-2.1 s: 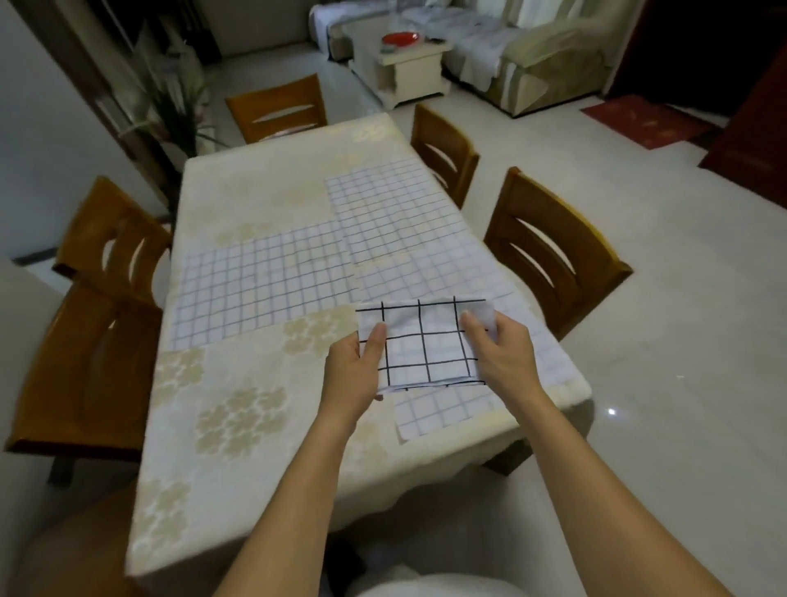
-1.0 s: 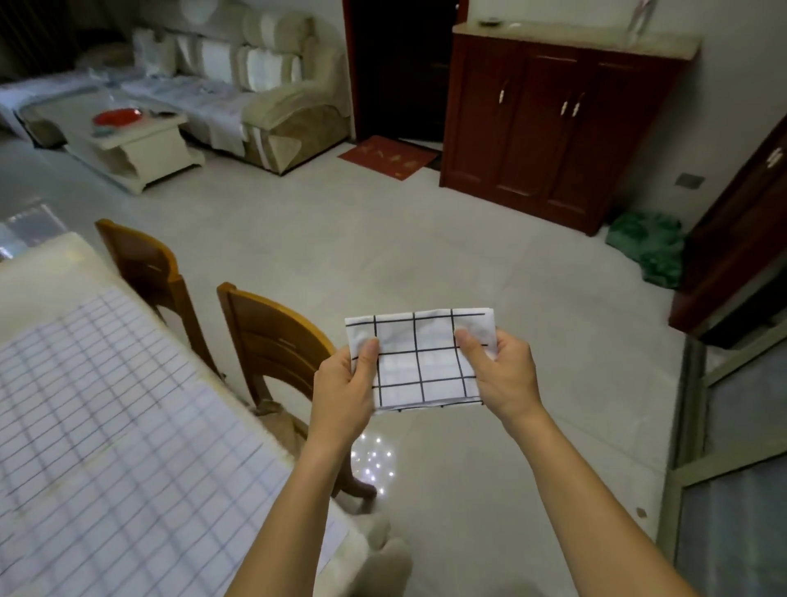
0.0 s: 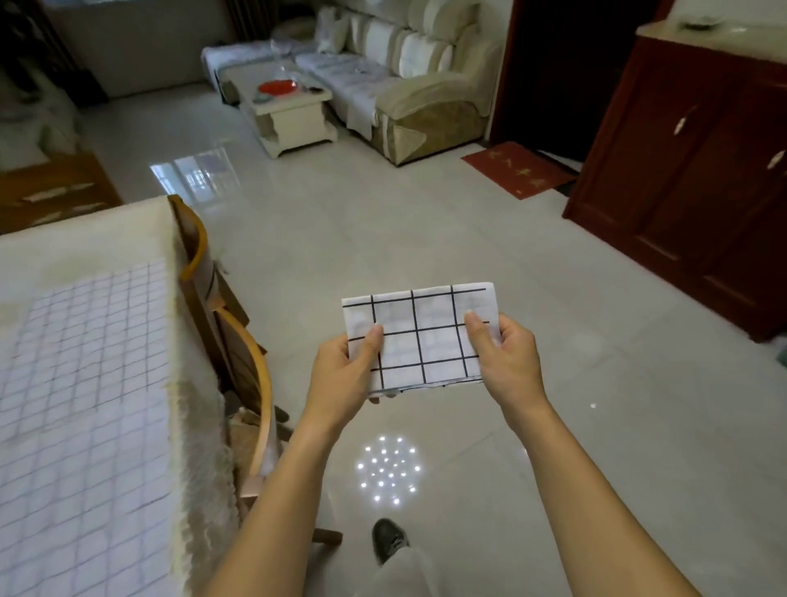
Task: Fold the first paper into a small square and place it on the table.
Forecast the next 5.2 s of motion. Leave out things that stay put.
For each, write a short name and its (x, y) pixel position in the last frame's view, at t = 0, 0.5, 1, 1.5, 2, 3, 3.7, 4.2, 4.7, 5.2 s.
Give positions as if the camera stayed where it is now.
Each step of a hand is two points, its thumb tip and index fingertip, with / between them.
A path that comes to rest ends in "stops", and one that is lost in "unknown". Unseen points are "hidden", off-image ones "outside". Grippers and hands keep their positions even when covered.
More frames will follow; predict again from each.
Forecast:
small folded grid-patterned paper: (421, 338) (369, 229) (332, 175) (301, 150) (257, 112) (164, 97) (78, 91) (29, 122) (59, 157) (63, 211)
left hand: (377, 327)/(389, 349) (331, 215)/(344, 218) (306, 154)/(315, 160) (279, 128)/(284, 122) (234, 100)/(236, 99) (145, 78)/(143, 81) (50, 76)/(58, 80) (14, 97)/(24, 102) (54, 129)/(67, 141) (57, 192)/(72, 198)
right hand: (470, 314)/(459, 328) (406, 199)/(403, 216) (352, 148)/(349, 159) (313, 128)/(313, 137) (268, 93)/(266, 96) (168, 74)/(169, 80) (76, 68)/(76, 73) (13, 93)/(8, 88) (31, 128)/(30, 129) (36, 182)/(37, 181)

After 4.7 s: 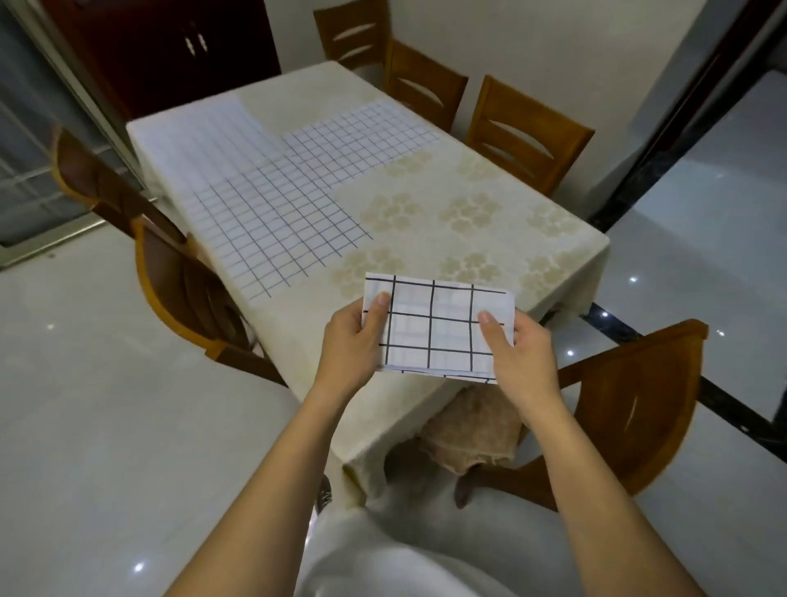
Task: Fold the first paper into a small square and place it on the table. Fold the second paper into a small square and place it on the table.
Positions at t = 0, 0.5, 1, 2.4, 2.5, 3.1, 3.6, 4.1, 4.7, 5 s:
small folded grid-patterned paper: (437, 329) (369, 270) (363, 300) (356, 306) stops
left hand: (382, 292)/(394, 321) (330, 244)/(340, 270) (334, 301)/(325, 310) outside outside outside outside outside outside outside
right hand: (483, 313)/(475, 306) (406, 267)/(404, 267) (397, 298)/(396, 307) (66, 317)/(69, 316) outside outside outside outside outside outside/(5, 63)

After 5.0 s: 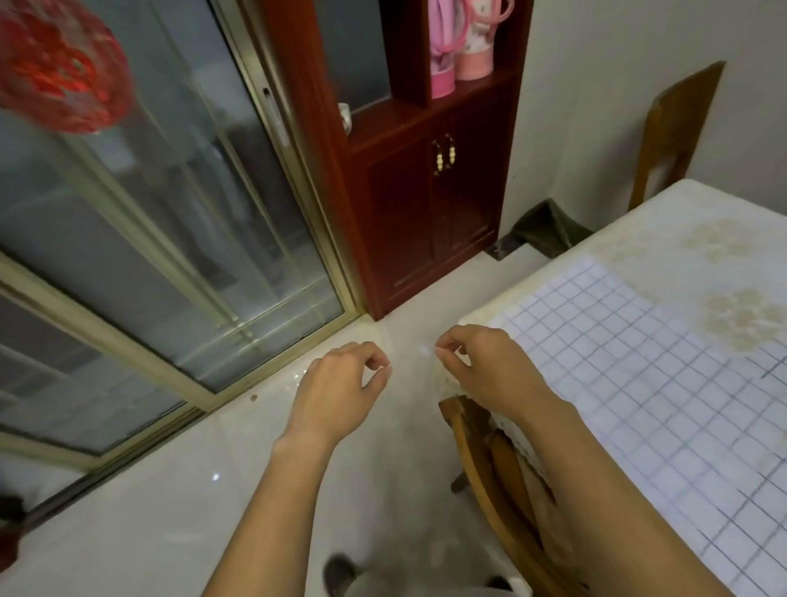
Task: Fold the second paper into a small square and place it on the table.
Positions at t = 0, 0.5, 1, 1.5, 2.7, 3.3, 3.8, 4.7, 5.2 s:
white grid-patterned paper sheet: (633, 388) (633, 388) (633, 388) (633, 388) (633, 388) (594, 376) (597, 383) (596, 365) (589, 359)
left hand: (386, 364)/(386, 365) (303, 230)/(304, 235) (345, 173)/(346, 176) (430, 121)/(432, 124) (702, 134)/(708, 139) (621, 296)/(658, 310) (626, 296)/(638, 304) (613, 283)/(659, 296) (631, 281)/(682, 300)
right hand: (441, 347)/(436, 342) (344, 230)/(348, 234) (387, 172)/(390, 178) (457, 126)/(459, 131) (721, 146)/(721, 155) (592, 295)/(612, 330) (597, 296)/(605, 335) (629, 289)/(636, 327) (613, 289)/(649, 333)

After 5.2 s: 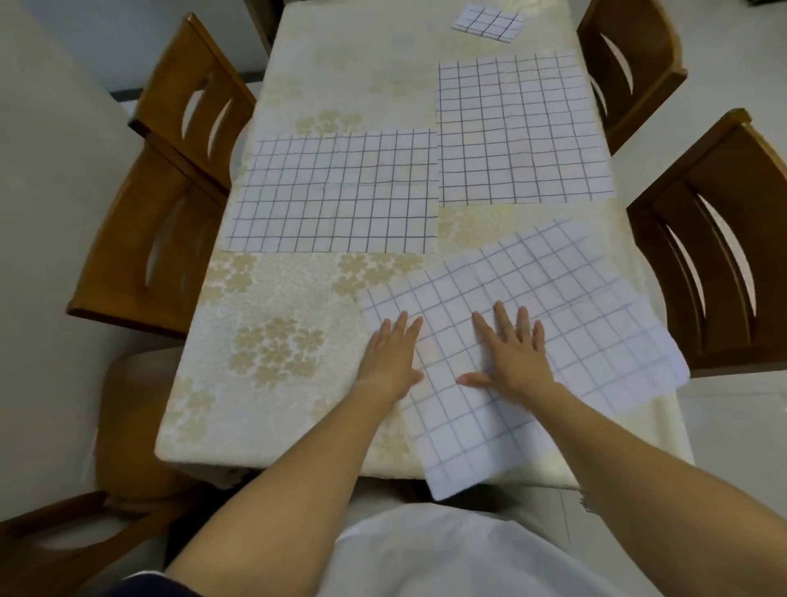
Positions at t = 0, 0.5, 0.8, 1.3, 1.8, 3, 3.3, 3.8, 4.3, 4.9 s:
white grid-patterned paper sheet: (519, 347) (478, 350) (475, 352) (468, 340) (463, 338) (466, 347) (467, 348) (471, 347) (480, 352) (481, 349)
left hand: (419, 372)/(415, 314) (400, 395)/(389, 331) (403, 394)/(386, 323) (433, 321)/(424, 287) (387, 295)/(375, 267) (433, 392)/(415, 350) (434, 376)/(413, 337) (477, 394)/(456, 311) (456, 402)/(453, 306) (456, 388)/(453, 294)
right hand: (457, 376)/(481, 310) (440, 344)/(456, 307) (476, 336)/(498, 303) (445, 311)/(457, 281) (498, 280)/(511, 252) (495, 373)/(504, 336) (566, 339)/(607, 321) (574, 325)/(592, 336) (605, 316)/(598, 326) (598, 318)/(581, 337)

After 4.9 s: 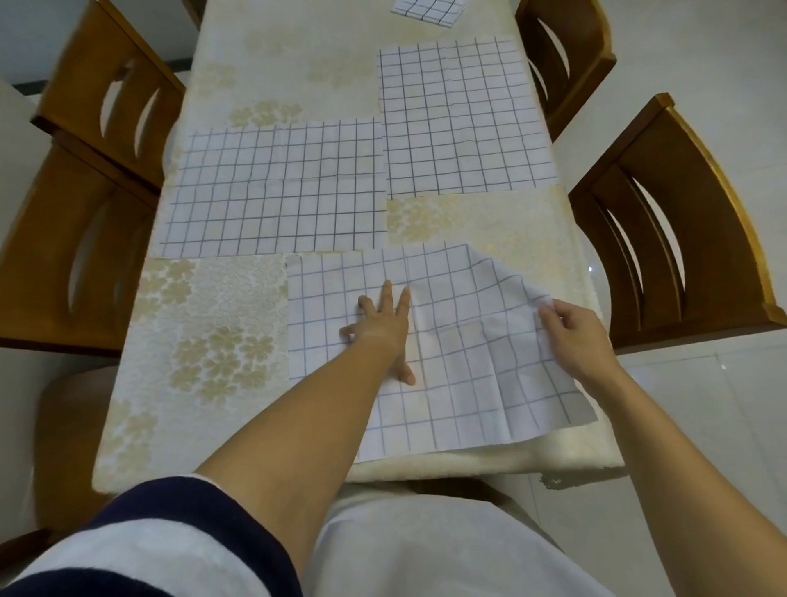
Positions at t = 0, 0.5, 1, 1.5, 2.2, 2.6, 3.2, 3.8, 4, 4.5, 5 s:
white grid-patterned paper sheet: (433, 345) (377, 355) (349, 355) (353, 356) (354, 353) (356, 351) (358, 352) (408, 338) (407, 341) (413, 334) (414, 331)
left hand: (412, 385)/(404, 290) (382, 310)/(355, 284) (297, 334)/(313, 336) (295, 355)/(287, 358) (409, 421)/(405, 337) (413, 420)/(414, 332) (396, 330)/(420, 317) (393, 275)/(390, 280) (368, 287)/(364, 289) (323, 288)/(318, 288) (392, 314)/(378, 283)
right hand: (542, 305)/(527, 326) (407, 301)/(405, 259) (285, 363)/(283, 317) (367, 360)/(373, 316) (399, 296)/(398, 270) (403, 271)/(405, 244) (414, 377)/(427, 381) (450, 277)/(452, 280) (445, 265)/(450, 263) (473, 257)/(478, 252) (407, 311)/(413, 282)

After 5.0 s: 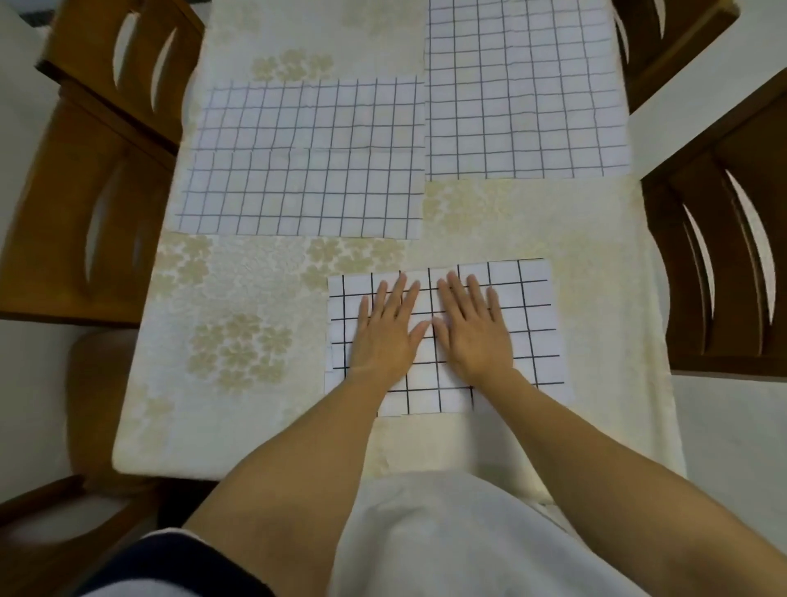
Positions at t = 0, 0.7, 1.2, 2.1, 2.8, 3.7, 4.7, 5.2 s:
white grid-patterned paper sheet: (445, 338) (443, 340) (446, 340) (450, 339) (455, 338) (387, 348) stops
left hand: (422, 318)/(409, 281) (408, 326)/(391, 289) (425, 362)/(411, 285) (444, 370)/(429, 276) (447, 379)/(432, 275) (358, 316)/(363, 316) (343, 341)/(329, 311) (423, 378)/(419, 316)
right hand: (439, 317)/(448, 281) (475, 309)/(487, 271) (528, 304)/(558, 294) (539, 311)/(547, 317) (532, 295)/(542, 318) (365, 336)/(375, 320) (395, 370)/(400, 318) (431, 312)/(425, 280)

